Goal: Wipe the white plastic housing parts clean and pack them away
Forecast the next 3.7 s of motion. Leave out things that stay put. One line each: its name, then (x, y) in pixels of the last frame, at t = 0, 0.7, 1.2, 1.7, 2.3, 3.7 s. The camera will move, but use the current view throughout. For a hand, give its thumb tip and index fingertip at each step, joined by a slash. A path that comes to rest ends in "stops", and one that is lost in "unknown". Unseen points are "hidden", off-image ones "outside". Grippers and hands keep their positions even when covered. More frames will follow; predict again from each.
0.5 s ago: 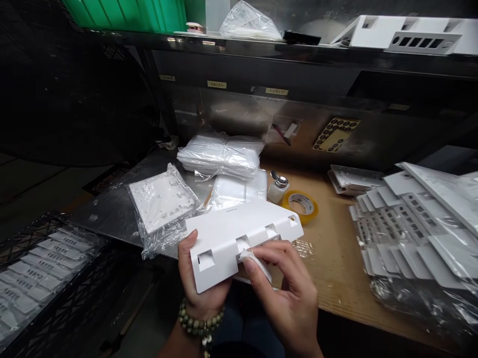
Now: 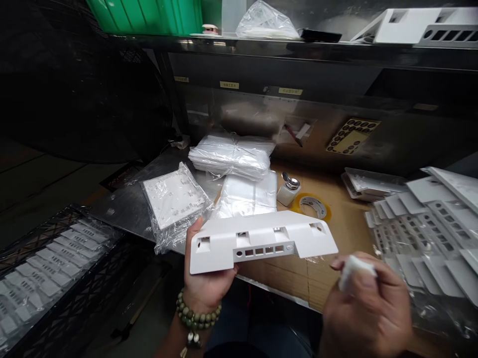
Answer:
white plastic router housing: (260, 240) (250, 228) (245, 237) (257, 232) (259, 231) hidden
small white wiping cloth: (356, 271) (350, 243) (350, 242) (316, 208) (323, 205) (318, 210)
left hand: (203, 223)/(218, 217) (199, 252)/(210, 213) (201, 262)/(203, 221) (217, 215)/(222, 210) (211, 216)/(219, 211) unknown
right hand: (353, 266)/(357, 262) (349, 240)/(351, 238) (346, 240)/(346, 236) (312, 208)/(313, 203) (320, 203)/(319, 200) (311, 205)/(312, 205)

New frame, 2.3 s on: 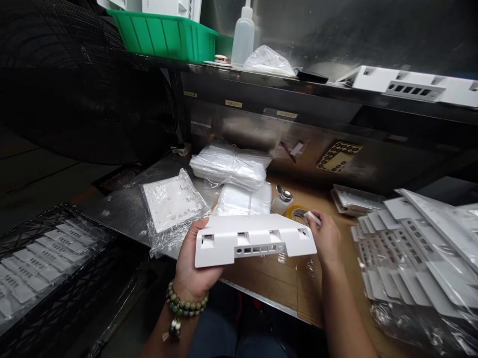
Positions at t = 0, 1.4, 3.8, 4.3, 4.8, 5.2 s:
white plastic router housing: (254, 239) hidden hidden hidden (234, 154) (234, 154)

